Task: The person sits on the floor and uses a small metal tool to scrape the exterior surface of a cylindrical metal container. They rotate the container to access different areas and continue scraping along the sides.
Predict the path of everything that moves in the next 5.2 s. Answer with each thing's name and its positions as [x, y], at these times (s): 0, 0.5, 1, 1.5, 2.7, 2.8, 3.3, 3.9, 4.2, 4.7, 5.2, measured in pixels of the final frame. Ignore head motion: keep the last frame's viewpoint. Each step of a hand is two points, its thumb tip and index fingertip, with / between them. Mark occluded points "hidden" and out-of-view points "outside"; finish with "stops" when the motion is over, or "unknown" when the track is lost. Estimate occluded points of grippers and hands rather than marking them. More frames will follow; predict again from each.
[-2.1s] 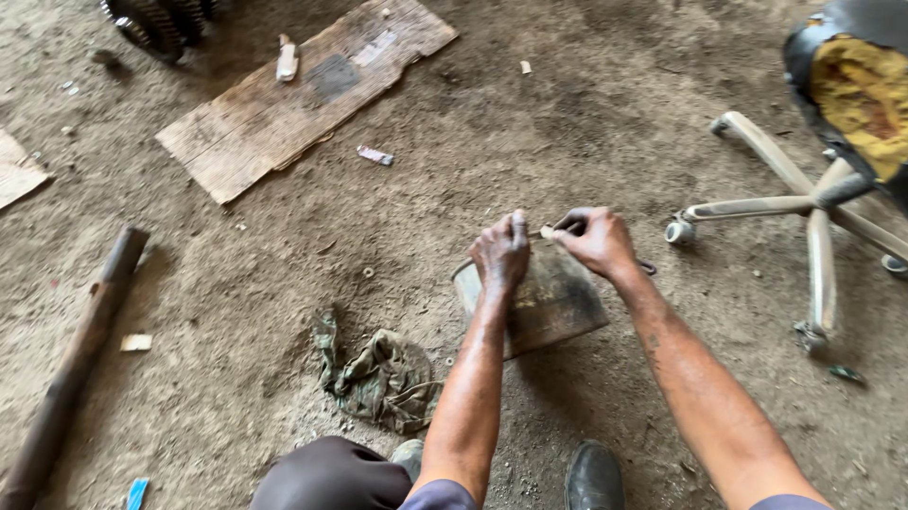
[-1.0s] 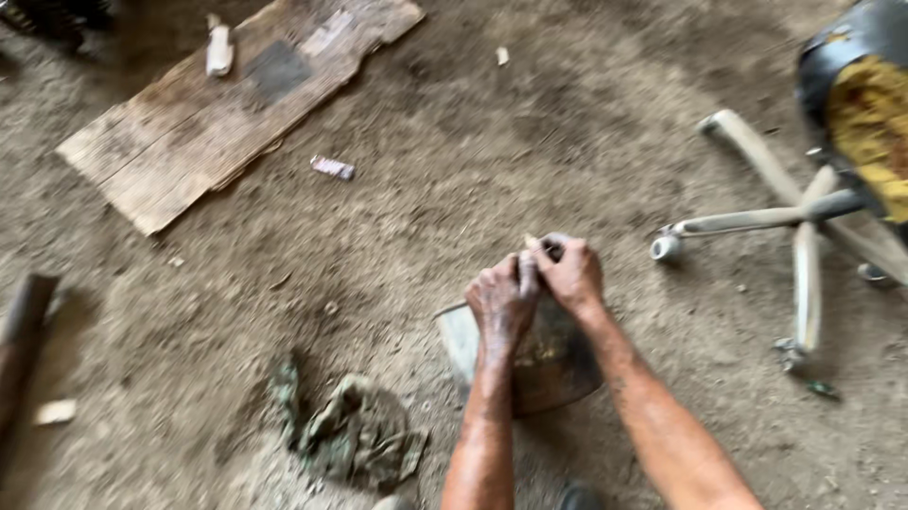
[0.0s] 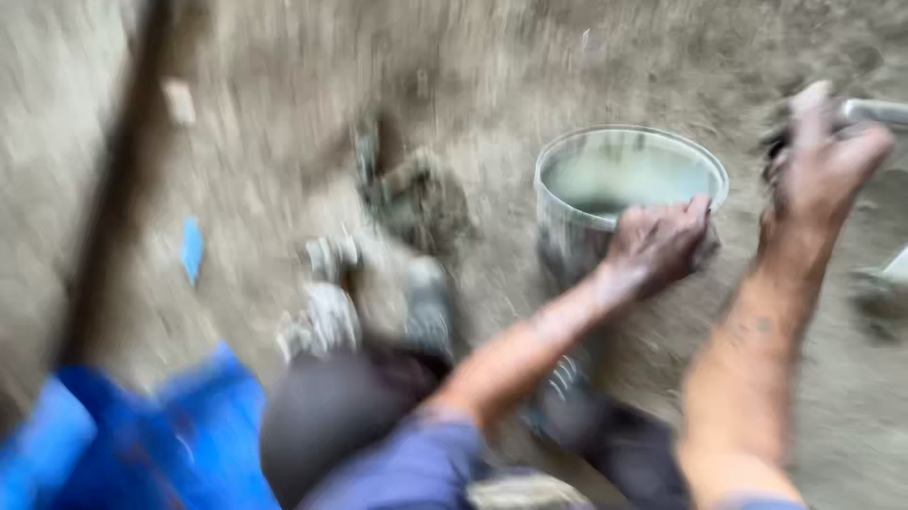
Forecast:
cylindrical metal container: [621, 210] [640, 254] [649, 252] [631, 268] [602, 265] [614, 258] [616, 251] [611, 240] [603, 237] [599, 223] [620, 205]
small metal scraper: [802, 111] outside outside outside [731, 278] [708, 269] [641, 301] [633, 306] [627, 296] [668, 299] [666, 278]
left hand: [708, 239]/[685, 234] [642, 323]/[616, 307] [639, 316]/[627, 315] [612, 224]/[600, 216] [588, 206]/[575, 172] [617, 217]/[599, 176] [626, 235]/[606, 166] [625, 223]/[613, 152] [614, 220]/[600, 152] [590, 237]/[568, 189] [631, 237]/[598, 243]
right hand: [765, 121]/[753, 137] outside outside [904, 322]/[900, 312] [728, 279]/[741, 282] [697, 275]/[705, 264] [645, 303]/[649, 298] [634, 313]/[638, 310] [629, 304]/[633, 305] [671, 294]/[651, 296] [615, 250]/[601, 256]

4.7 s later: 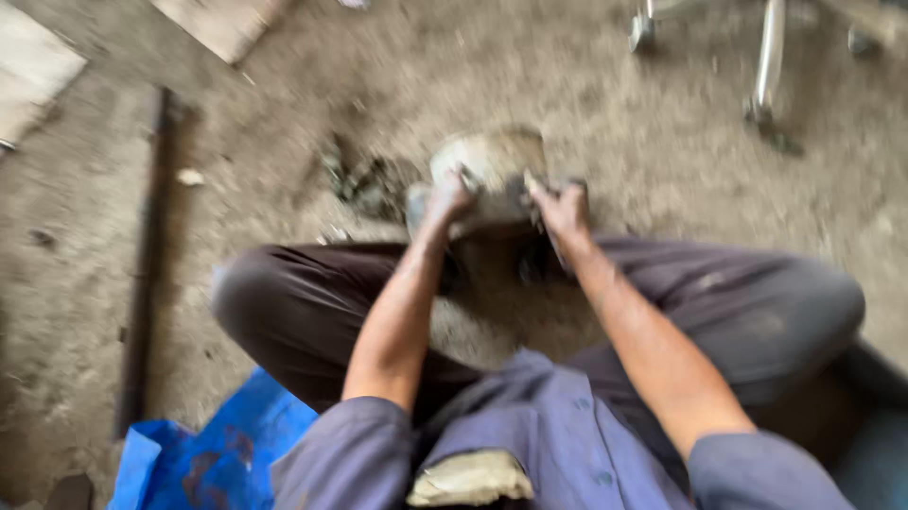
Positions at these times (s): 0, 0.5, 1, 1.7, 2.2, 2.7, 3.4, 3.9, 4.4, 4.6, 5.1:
cylindrical metal container: [490, 176] [478, 144] [489, 167] [488, 169] [487, 171] [485, 168] [478, 170] [478, 168] [478, 165] [478, 168] [474, 175]
small metal scraper: [532, 186] [533, 178] [534, 171] [506, 202] [498, 192] [500, 181] [488, 145] [494, 147] [497, 160] stops
left hand: [485, 186]/[459, 163] [491, 158]/[481, 178] [460, 169]/[458, 178] [485, 201]/[456, 163] [481, 207]/[453, 168] [480, 206]/[453, 166] [476, 205]/[452, 166] [473, 202]/[453, 168] [471, 199]/[451, 164] [471, 201]/[450, 167] [463, 206]/[451, 179]
right hand: [527, 178]/[524, 192] [502, 184]/[498, 194] [538, 180]/[540, 175] [512, 212]/[512, 207] [511, 201]/[507, 198] [510, 189]/[507, 185] [503, 155]/[497, 162] [506, 156]/[499, 147] [506, 163]/[502, 167] [510, 177]/[503, 180] [513, 174]/[504, 172]

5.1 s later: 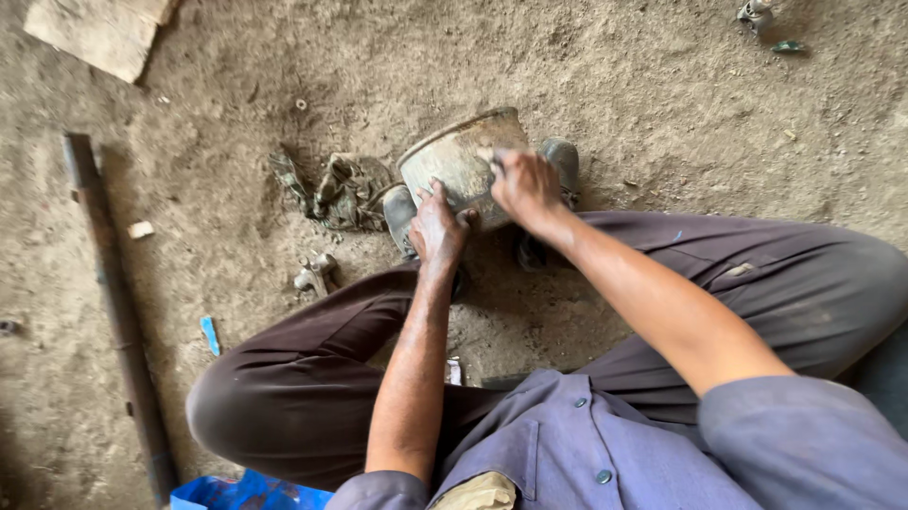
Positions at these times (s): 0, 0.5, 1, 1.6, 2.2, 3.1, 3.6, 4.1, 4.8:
cylindrical metal container: [463, 171] [462, 178] [461, 174] [461, 172] [464, 170] [467, 166] [464, 167] [467, 171] [486, 130]
small metal scraper: [487, 156] [487, 162] [484, 152] [483, 134] [483, 134] [484, 128] [487, 140] [487, 169] [507, 130]
left hand: [461, 214]/[438, 184] [463, 220]/[433, 186] [468, 217]/[428, 182] [462, 219]/[429, 180] [465, 218]/[434, 182] [462, 216]/[429, 175] [459, 217]/[426, 178] [466, 222]/[431, 187] [484, 178]/[445, 142]
right hand: [508, 164]/[497, 161] [507, 172]/[498, 174] [505, 159]/[487, 150] [491, 139]/[492, 138] [491, 144]/[493, 146] [501, 135]/[493, 134] [500, 145]/[498, 149] [509, 177]/[500, 177] [529, 142]/[519, 147]

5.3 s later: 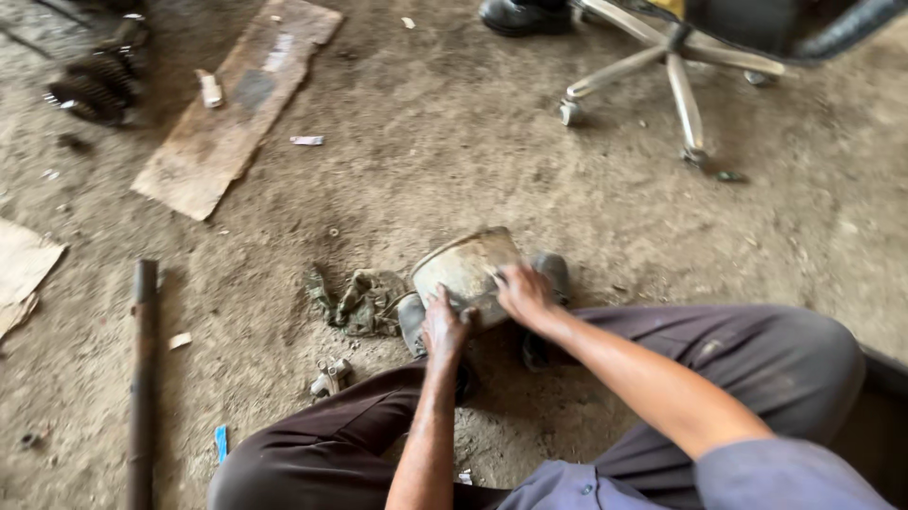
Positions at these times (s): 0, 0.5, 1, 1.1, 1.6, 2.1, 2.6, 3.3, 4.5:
cylindrical metal container: [470, 278] [464, 294] [468, 302] stops
small metal scraper: [494, 273] [489, 282] [491, 313] [495, 322] [490, 299] [481, 291] [473, 285] [479, 286] [487, 292]
left hand: [468, 307]/[436, 285] [458, 284]/[443, 264] [461, 297]/[445, 277] [461, 300]/[444, 279] stops
right hand: [500, 280]/[499, 276] [496, 290]/[495, 281] [505, 329]/[496, 311] [515, 341]/[504, 325] [508, 306]/[500, 300] [504, 308]/[491, 300] [497, 302]/[486, 297] [502, 301]/[493, 300] [510, 305]/[499, 302]

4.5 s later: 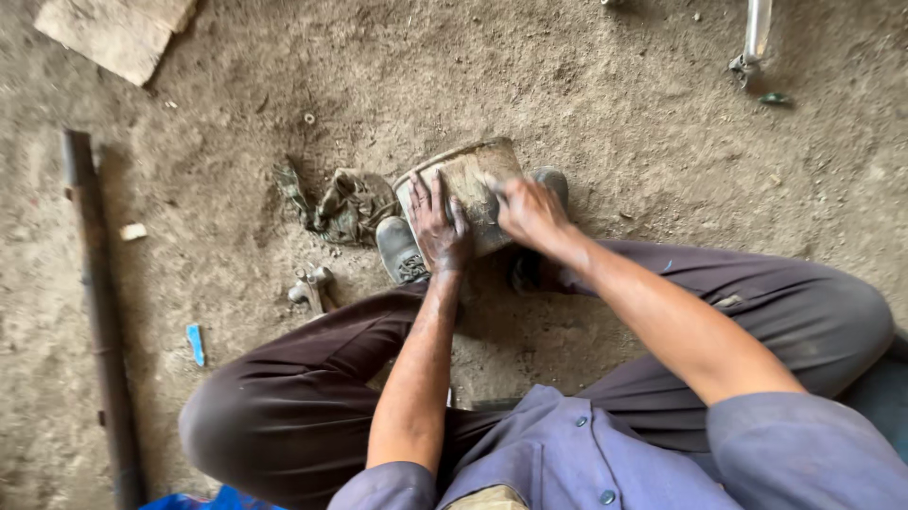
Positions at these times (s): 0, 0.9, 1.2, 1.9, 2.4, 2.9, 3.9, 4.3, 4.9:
small metal scraper: [490, 181] [484, 161] [496, 181] [487, 168] [487, 174] [478, 180] [473, 185] [456, 168] [493, 156]
right hand: [516, 201]/[501, 194] [507, 185]/[496, 178] [522, 201]/[505, 190] [513, 187]/[499, 181] [516, 196]/[497, 187] [503, 200]/[491, 199] [498, 199]/[488, 201] [477, 190]/[477, 183] [507, 178]/[494, 161]

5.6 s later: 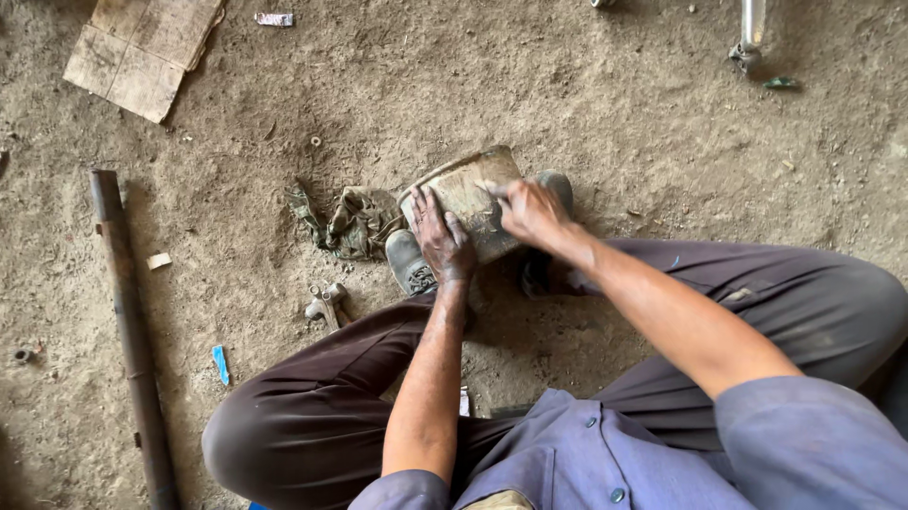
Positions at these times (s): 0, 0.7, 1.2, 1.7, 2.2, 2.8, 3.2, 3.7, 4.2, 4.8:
small metal scraper: [487, 187] [485, 166] [483, 170] [481, 194] [495, 211] [496, 194] stops
right hand: [514, 203]/[500, 192] [506, 182]/[496, 169] [502, 188]/[499, 179] [502, 203]/[482, 189] [521, 226]/[508, 214] [520, 207]/[506, 193] [519, 209]/[502, 194] [520, 211]/[510, 202] [522, 210]/[510, 202] [522, 203]/[510, 192]

